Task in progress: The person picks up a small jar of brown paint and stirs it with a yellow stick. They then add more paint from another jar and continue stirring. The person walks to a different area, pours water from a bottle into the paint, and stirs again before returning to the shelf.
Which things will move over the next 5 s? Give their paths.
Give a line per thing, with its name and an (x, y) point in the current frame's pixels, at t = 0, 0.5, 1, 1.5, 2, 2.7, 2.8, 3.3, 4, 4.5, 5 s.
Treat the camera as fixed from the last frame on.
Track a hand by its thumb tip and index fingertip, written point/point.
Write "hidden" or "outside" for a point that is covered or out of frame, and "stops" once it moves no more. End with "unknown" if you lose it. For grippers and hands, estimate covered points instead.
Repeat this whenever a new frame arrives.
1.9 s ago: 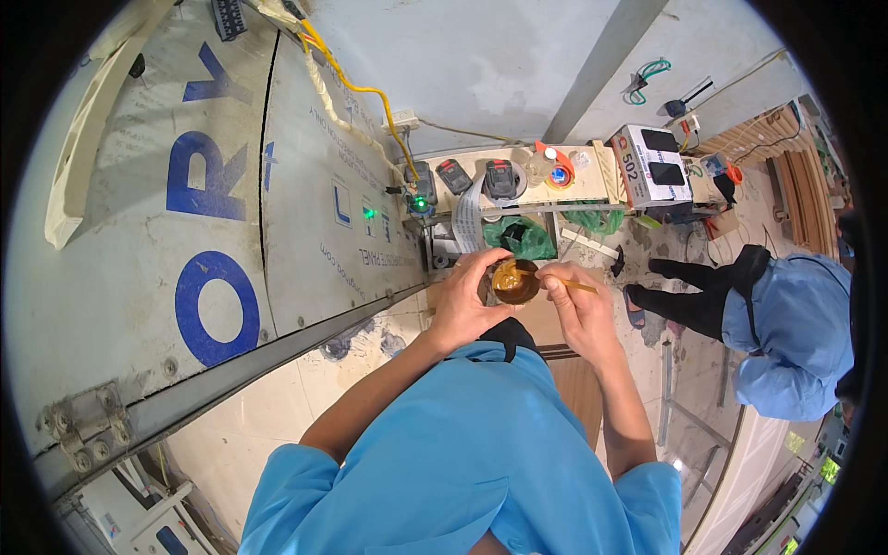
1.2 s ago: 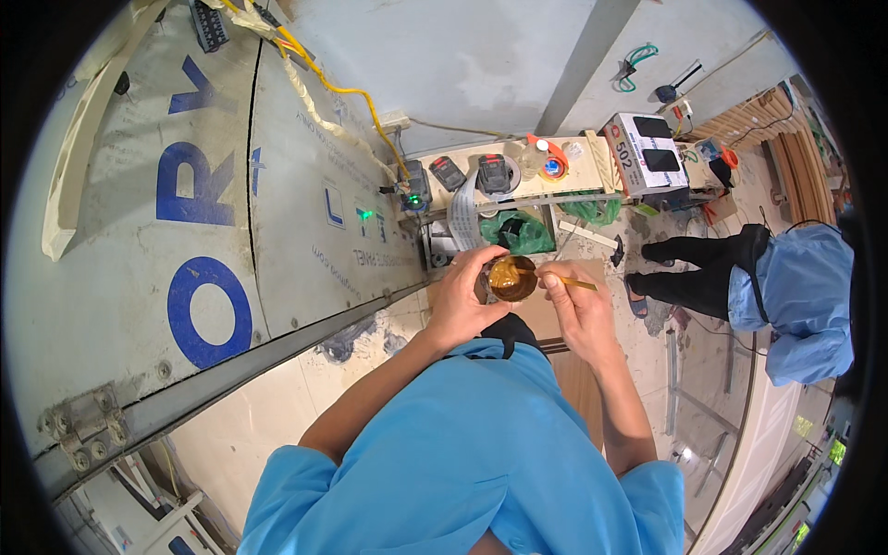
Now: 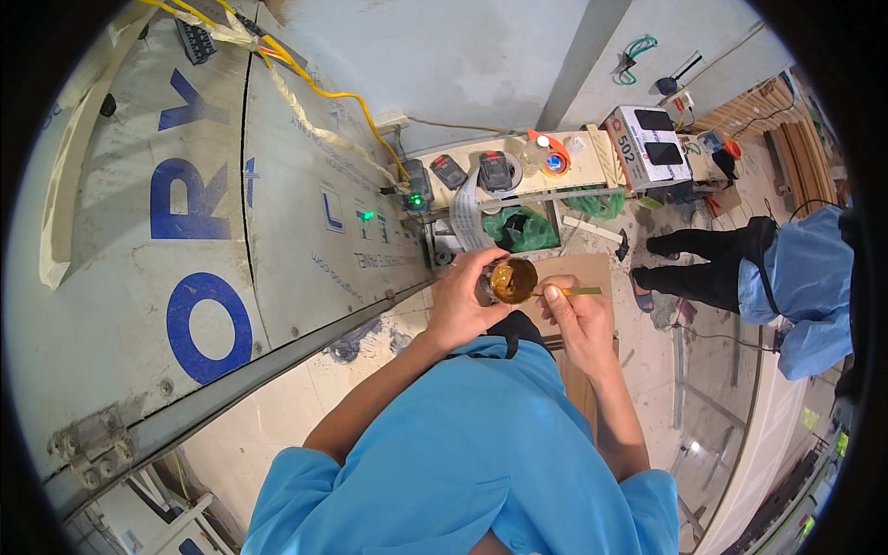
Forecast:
cup of ochre-brown paint: (511, 282) (508, 281) (509, 278) (509, 277) (506, 281) (504, 284) (506, 285) (504, 284) (501, 278) (489, 266) (482, 229)
yellow stirring stick: (563, 291) (561, 292) (561, 291) (564, 288) (562, 291) (553, 295) (552, 301) (550, 294) (560, 277) (540, 256) (522, 202)
left hand: (511, 304)/(503, 253) (510, 304)/(501, 254) (509, 302)/(500, 253) (510, 302)/(502, 250) (507, 305)/(498, 253) (509, 310)/(498, 258) (509, 310)/(499, 258) (507, 312)/(500, 258) (506, 301)/(496, 251) (502, 290)/(482, 241) (504, 244)/(471, 209)
right hand: (550, 286)/(540, 289) (550, 287)/(538, 289) (548, 288)/(539, 287) (551, 285)/(540, 282) (548, 290)/(537, 287) (540, 293)/(530, 292) (538, 295)/(531, 292) (538, 292)/(530, 290) (553, 275)/(539, 274) (541, 270)/(538, 247) (523, 177)/(545, 153)

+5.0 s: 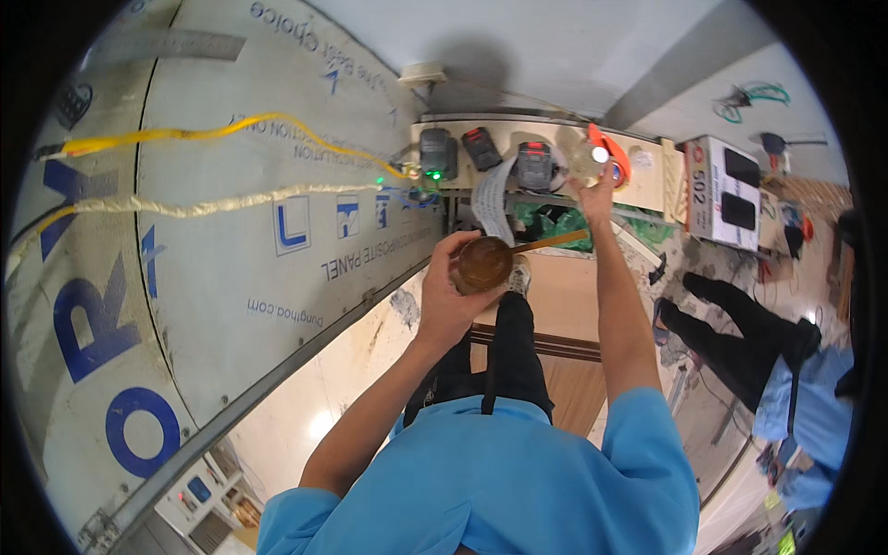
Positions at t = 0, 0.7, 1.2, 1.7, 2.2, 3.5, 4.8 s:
cup of ochre-brown paint: (483, 264) (527, 250) (537, 286) (528, 296) (536, 298) (544, 295) (535, 236)
yellow stirring stick: (544, 243) (589, 236) (599, 302) (587, 310) (595, 320) (603, 318) (595, 217)
clear plastic bottle with white cap: (584, 158) (606, 343) (551, 410) (549, 419) (559, 414) (566, 410) (605, 283)
left hand: (504, 289)/(475, 236) (539, 276)/(512, 223) (536, 299)/(527, 262) (533, 314)/(520, 275) (540, 318)/(531, 280) (549, 316)/(539, 274) (556, 266)/(524, 213)
right hand: (569, 177)/(604, 157) (623, 336)/(626, 288) (568, 362)/(552, 350) (566, 359)/(549, 355) (574, 355)/(551, 357) (575, 354)/(553, 366) (595, 296)/(618, 256)

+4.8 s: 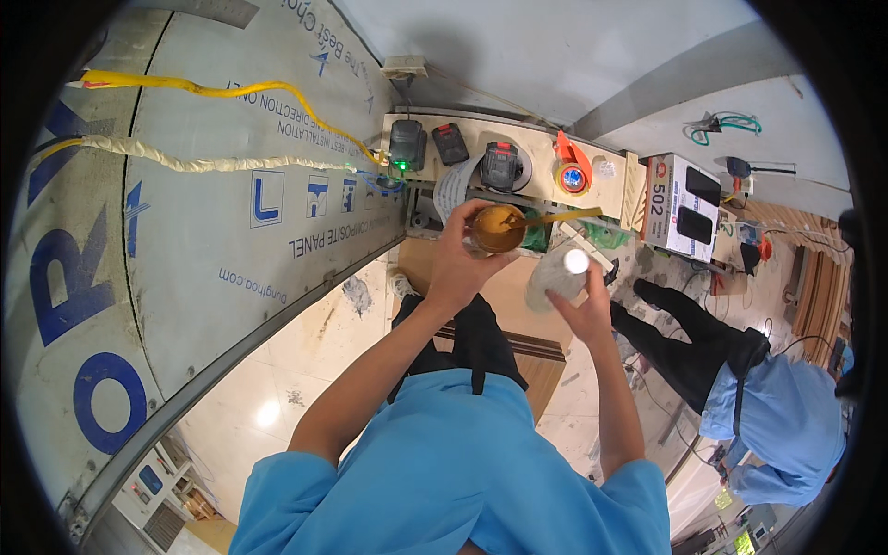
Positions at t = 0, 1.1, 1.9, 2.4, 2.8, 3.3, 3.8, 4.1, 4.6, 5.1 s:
cup of ochre-brown paint: (497, 229) (367, 349) (249, 425) (201, 449) (180, 444) (142, 418) (113, 387) (100, 365) (82, 331) (73, 318)
yellow stirring stick: (555, 216) (410, 333) (222, 438) (175, 465) (158, 456) (122, 426) (98, 391) (87, 369) (71, 332) (64, 322)
clear plastic bottle with white cap: (559, 279) (552, 167) hidden hidden hidden hidden hidden hidden hidden hidden
left hand: (514, 259)/(488, 207) (402, 361)/(357, 319) (270, 418)/(241, 414) (211, 441)/(197, 442) (188, 436)/(179, 440) (148, 410)/(143, 415) (119, 382)/(112, 383) (107, 364)/(99, 360) (89, 331)/(82, 326) (79, 319)/(72, 313)
right hand: (548, 291)/(573, 255) (511, 250)/(518, 242) (235, 424)/(238, 422) (184, 456)/(187, 454) (165, 448)/(168, 446) (129, 420)/(132, 420) (103, 385)/(105, 384) (91, 365)/(93, 364) (74, 328)/(77, 328) (67, 320)/(69, 319)

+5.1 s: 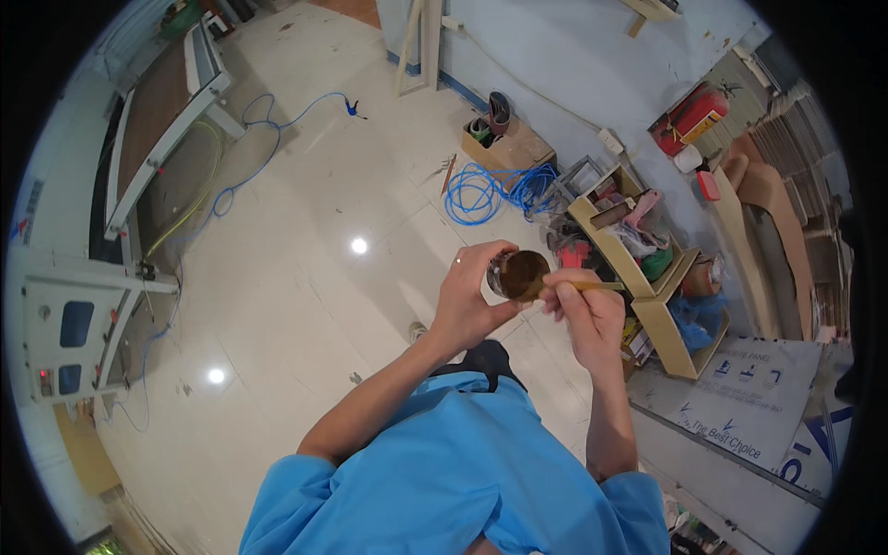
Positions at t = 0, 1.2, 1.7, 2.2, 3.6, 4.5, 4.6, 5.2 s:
cup of ochre-brown paint: (520, 275) outside outside stops
yellow stirring stick: (576, 284) outside outside stops
left hand: (523, 305)/(514, 248) outside outside outside outside outside outside outside
right hand: (566, 287)/(550, 283) (526, 23)/(537, 20) (508, 17)/(518, 18) (520, 2)/(528, 0) outside outside stops

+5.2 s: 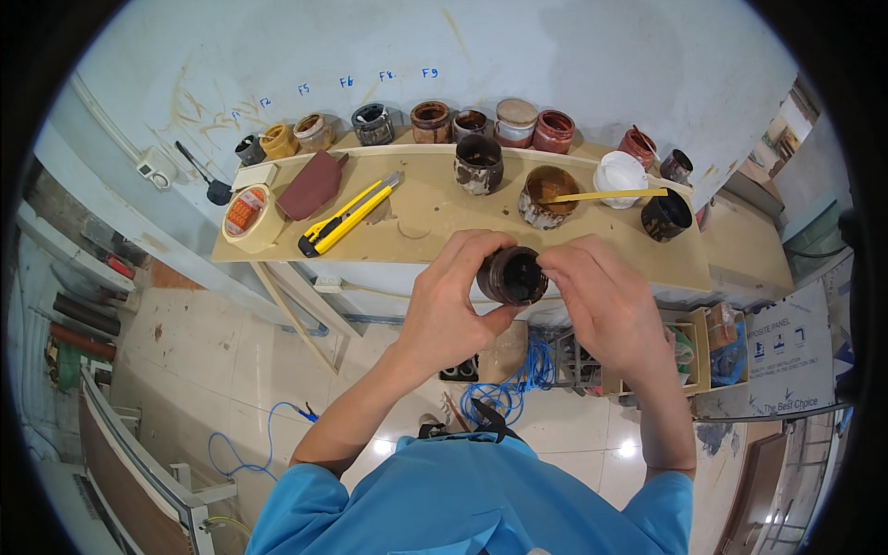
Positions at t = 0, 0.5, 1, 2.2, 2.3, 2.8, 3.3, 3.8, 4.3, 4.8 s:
yellow stirring stick: (605, 196) (605, 196) (605, 196) (605, 196) (605, 196) (605, 196) (605, 196) (599, 189) (597, 173) (592, 179)
small jar of dark paint: (512, 275) (518, 261) (522, 223) (493, 232) (491, 230) (490, 216) (500, 213) (440, 212) (430, 191) (430, 191)
paint-stained cotton swab: (536, 275) (547, 256) (569, 198) (572, 161) (566, 162) (576, 181) (523, 186) (460, 204) (444, 177) (444, 177)
left hand: (510, 308)/(510, 245) (519, 293)/(512, 230) (532, 257)/(505, 197) (503, 268)/(474, 207) (501, 266)/(473, 204) (494, 254)/(481, 195) (511, 252)/(491, 193) (458, 245)/(430, 198) (440, 240)/(386, 181) (558, 248)/(525, 177)
right hand: (555, 275)/(548, 261) (571, 244)/(563, 248) (599, 186)/(589, 192) (583, 158)/(584, 151) (578, 155)/(579, 148) (600, 172)/(605, 172) (531, 191)/(534, 172) (615, 189)/(608, 184) (598, 168)/(596, 169) (594, 170)/(585, 181)

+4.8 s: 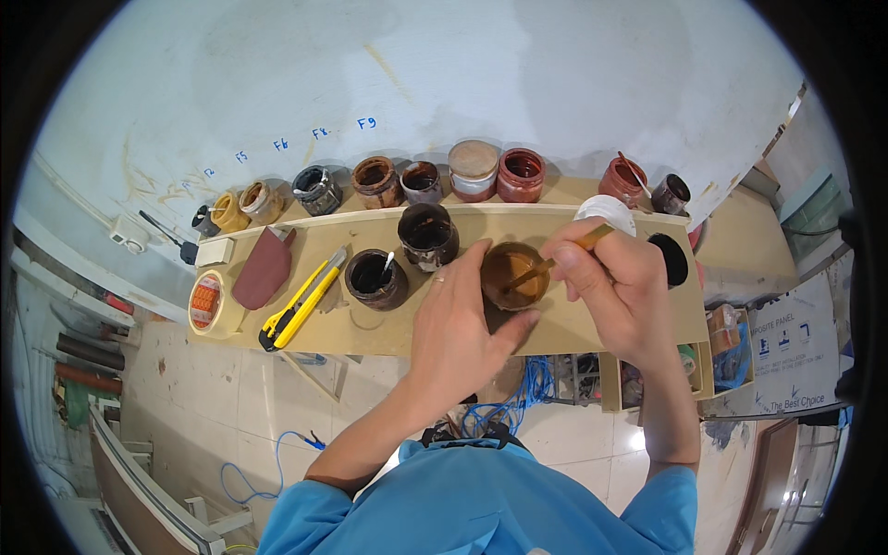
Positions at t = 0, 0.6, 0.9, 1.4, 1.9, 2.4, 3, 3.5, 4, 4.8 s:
yellow stirring stick: (559, 259) (571, 263) (564, 272) (575, 274) (567, 278) (589, 283) (589, 287) (580, 286) (583, 272) (588, 276)
left hand: (529, 318)/(486, 241) (526, 318)/(497, 254) stops
right hand: (563, 247)/(553, 253) (567, 266)/(565, 264) (564, 275)/(560, 276) (571, 278)/(565, 271) (562, 277)/(556, 276) (561, 285)/(562, 279) (557, 297)/(555, 290) (542, 296)/(541, 290) (548, 283)/(551, 283) (554, 280)/(551, 270)

